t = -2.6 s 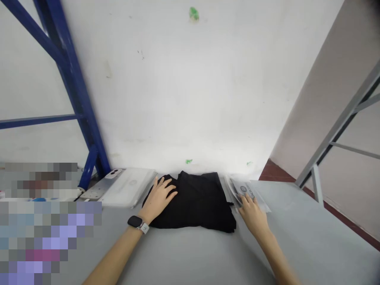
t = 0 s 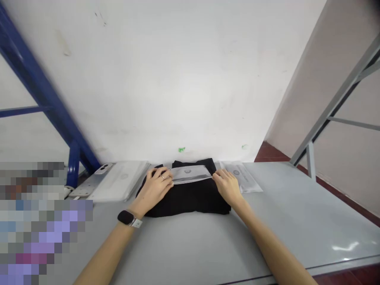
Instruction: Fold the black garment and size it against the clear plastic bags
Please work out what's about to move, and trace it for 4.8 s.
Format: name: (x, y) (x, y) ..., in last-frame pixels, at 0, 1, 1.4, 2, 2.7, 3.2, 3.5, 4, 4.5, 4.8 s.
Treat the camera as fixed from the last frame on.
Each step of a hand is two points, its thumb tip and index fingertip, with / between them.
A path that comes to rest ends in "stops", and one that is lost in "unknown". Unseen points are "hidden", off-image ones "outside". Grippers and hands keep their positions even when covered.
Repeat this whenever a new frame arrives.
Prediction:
clear plastic bag with logo: (190, 173) (191, 175) (193, 175) (195, 183) (125, 169) (120, 177) stops
black fabric garment: hidden hidden hidden (207, 189) (212, 182) (209, 178) (199, 178) (196, 180) (199, 181) (182, 185)
left hand: (171, 181)/(172, 185) (171, 185)/(173, 187) (179, 188)/(181, 190) (184, 194)/(197, 187) (104, 178)/(118, 165) unknown
right hand: (219, 176)/(214, 180) (206, 188)/(202, 189) (210, 183)/(200, 180) (206, 184)/(198, 182) (218, 178)/(211, 172) (223, 178)/(210, 174) (210, 179)/(189, 176) (231, 174)/(217, 179) (219, 174)/(215, 172) (220, 171)/(217, 171)

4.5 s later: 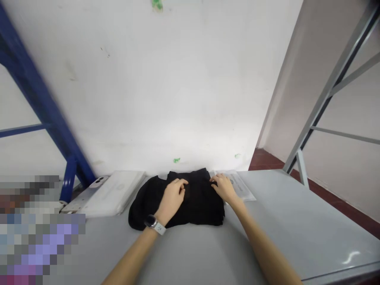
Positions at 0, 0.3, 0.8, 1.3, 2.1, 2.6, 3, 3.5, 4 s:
black fabric garment: (193, 192) (176, 196) (178, 198) (177, 153) (177, 197) (178, 197) (183, 197) stops
clear plastic bag with logo: (239, 186) (239, 186) (239, 186) (239, 186) (239, 186) (239, 186) (236, 186) (224, 171) (184, 192)
left hand: (181, 189)/(189, 185) (136, 194)/(142, 187) (154, 182)/(150, 184) unknown
right hand: (214, 184)/(210, 183) (214, 182)/(210, 181) (213, 177)/(213, 180) (218, 146)/(215, 145) (191, 193)/(190, 182) (190, 197)/(189, 186) (223, 191)/(224, 185) (232, 182)/(227, 175) (192, 200)/(179, 197)

